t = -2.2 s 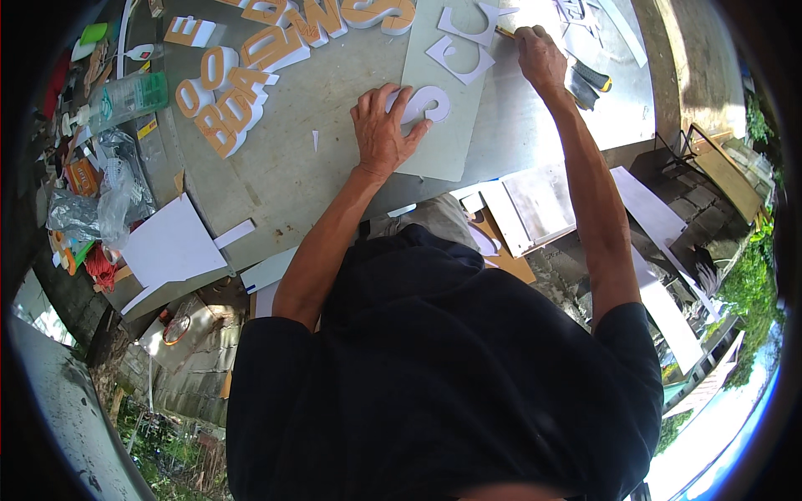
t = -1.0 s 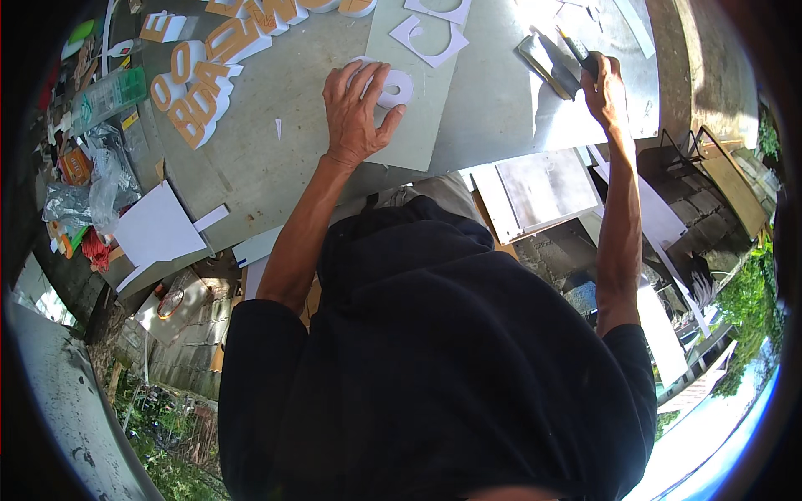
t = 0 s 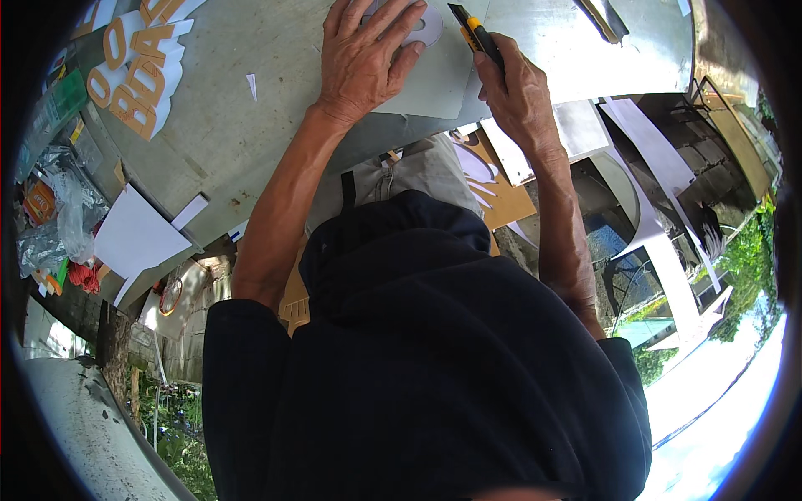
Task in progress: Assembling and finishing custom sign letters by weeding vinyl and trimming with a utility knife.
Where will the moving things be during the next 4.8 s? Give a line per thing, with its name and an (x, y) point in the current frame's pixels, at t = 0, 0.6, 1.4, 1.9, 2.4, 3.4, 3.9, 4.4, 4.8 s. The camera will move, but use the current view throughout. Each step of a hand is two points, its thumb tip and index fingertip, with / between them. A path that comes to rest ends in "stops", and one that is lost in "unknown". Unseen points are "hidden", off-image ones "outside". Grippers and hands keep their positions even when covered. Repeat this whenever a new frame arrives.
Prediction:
black and yellow utility knife: (482, 45) (473, 31) (470, 29) (467, 27) (466, 32) (465, 42) (462, 46) (469, 40) (462, 47)
right hand: (479, 59)/(486, 42) (475, 46)/(479, 29) (479, 43)/(481, 25) (481, 45)/(482, 27) (479, 51)/(481, 36) (474, 62)/(479, 54) (467, 67)/(477, 59) (482, 60)/(486, 54) (470, 67)/(478, 60)

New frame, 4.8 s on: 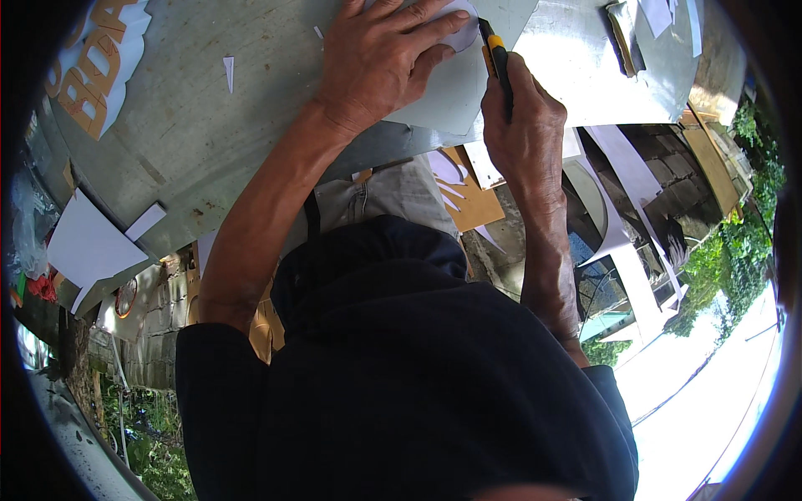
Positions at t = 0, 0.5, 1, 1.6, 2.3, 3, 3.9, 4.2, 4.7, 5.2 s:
white letter S: (449, 24) (447, 23) (449, 23) (449, 31) (444, 30) hidden (445, 35) (445, 44) (455, 44) (457, 45)
black and yellow utility knife: (499, 60) (496, 65) (494, 70) (509, 70) (497, 70) (498, 71) (497, 85) (510, 76) (502, 77) (510, 74)
left hand: (448, 47)/(464, 19) (450, 46)/(463, 18) (454, 45)/(464, 19) (460, 57)/(456, 22) (464, 54)/(452, 22) unknown
right hand: (495, 81)/(505, 75) (491, 83)/(502, 81) (484, 88)/(494, 88) (512, 88)/(515, 84) (492, 92)/(503, 90) (494, 91)/(504, 93) (496, 104)/(501, 103) (516, 94)/(516, 88) (500, 102)/(508, 91) (516, 98)/(518, 100)

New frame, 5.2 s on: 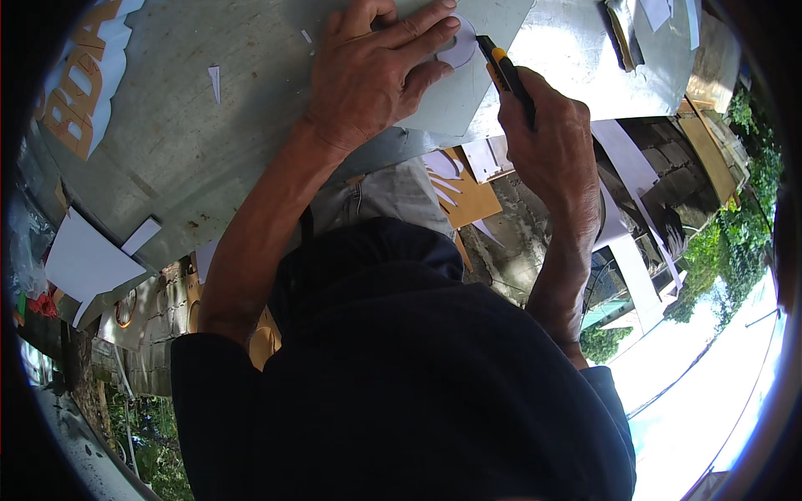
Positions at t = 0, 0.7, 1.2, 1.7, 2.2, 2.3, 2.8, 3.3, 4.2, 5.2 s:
white letter S: (450, 44) (449, 44) (448, 45) (443, 53) (452, 59) (450, 59) (451, 59) (451, 59) (440, 83) (438, 81)
black and yellow utility knife: (506, 73) (493, 82) (489, 87) (500, 80) (495, 86) (494, 87) (490, 90) (488, 94) (500, 86) (488, 92)
left hand: (453, 66)/(456, 27) (450, 69)/(460, 30) (450, 69)/(460, 31) (444, 80)/(446, 41) (456, 78)/(459, 37) (456, 78)/(460, 37) (456, 76)/(459, 38) (458, 76)/(460, 37) (445, 84)/(450, 48) unknown
right hand: (513, 97)/(514, 98) (488, 101)/(495, 106) (485, 107)/(493, 111) (506, 104)/(510, 94) (494, 108)/(502, 101) (493, 109)/(500, 104) (487, 112)/(496, 112) (482, 115)/(491, 121) (503, 103)/(510, 99) (486, 115)/(494, 112)

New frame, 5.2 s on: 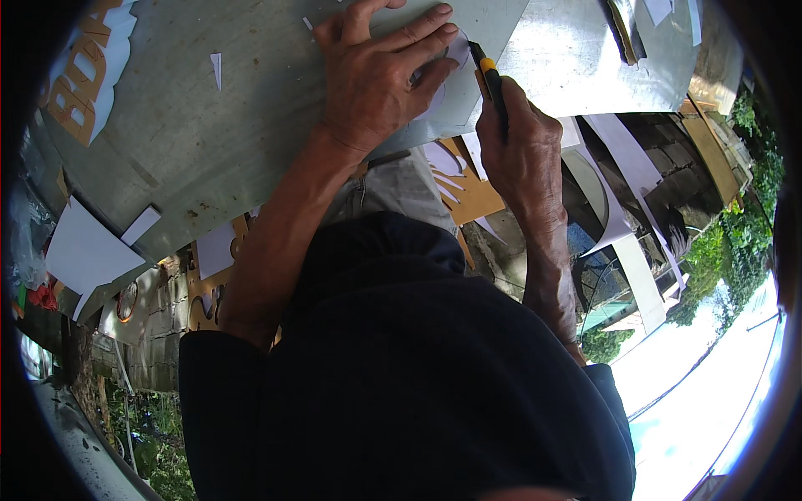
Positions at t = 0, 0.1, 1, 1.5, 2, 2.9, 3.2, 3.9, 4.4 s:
white letter S: (441, 70) (441, 70) (444, 73) (443, 76) (442, 72) (447, 86) stops
black and yellow utility knife: (491, 81) (490, 84) (488, 85) (484, 90) (480, 95) (491, 91) (487, 92) (485, 96) (482, 102)
right hand: (489, 104)/(497, 102) (488, 105)/(496, 104) (484, 106)/(493, 112) (478, 108)/(488, 116) (475, 114)/(484, 122) (485, 112)/(494, 113) (482, 112)/(490, 118) (479, 115)/(488, 121) (477, 118)/(485, 125)

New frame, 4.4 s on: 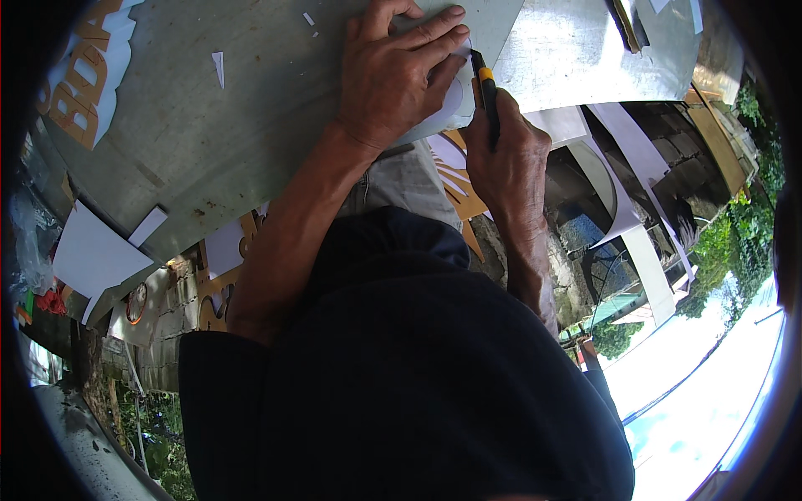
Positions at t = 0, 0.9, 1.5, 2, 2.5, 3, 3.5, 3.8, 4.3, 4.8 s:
white letter S: (449, 80) (449, 83) (448, 76) (442, 70) (432, 64) (417, 54) (407, 59) (413, 68) (396, 60) (419, 44)
black and yellow utility knife: (486, 91) (482, 96) (482, 102) (493, 84) (505, 80) (487, 26) (514, 13) (571, 26) (504, 80) (513, 49)
left hand: (463, 61)/(473, 34) (464, 57)/(464, 30) (461, 56)/(466, 28) (454, 53)/(446, 12) (453, 67)/(461, 12) (425, 85)/(420, 10) (393, 75)/(421, 9) (393, 63)/(454, 15) (360, 74)/(363, 22) (404, 67)/(393, 23)
right hand: (482, 107)/(490, 115) (475, 112)/(483, 126) (479, 120)/(487, 130) (489, 107)/(495, 97) (501, 101)/(507, 88) (458, 52)/(492, 36) (501, 37)/(525, 16) (547, 41)/(565, 38) (481, 83)/(487, 78) (502, 41)/(490, 35)

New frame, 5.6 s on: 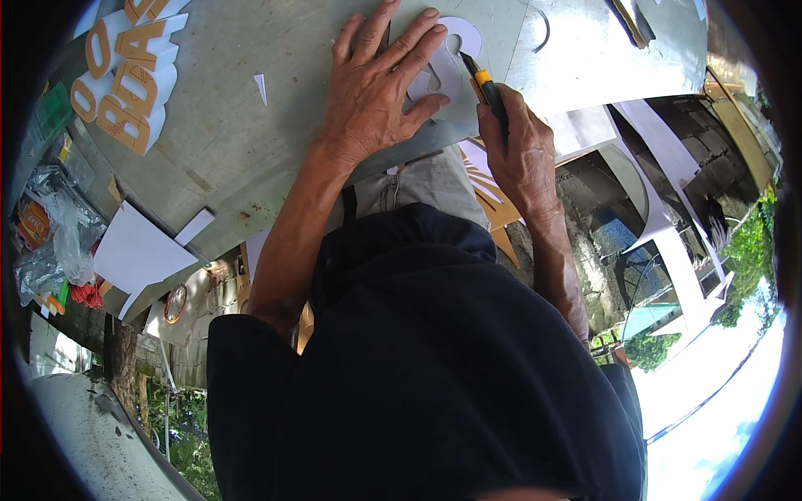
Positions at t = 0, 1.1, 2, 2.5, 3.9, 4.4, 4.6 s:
black and yellow utility knife: (487, 91) hidden (477, 75) (479, 77) (487, 87) stops

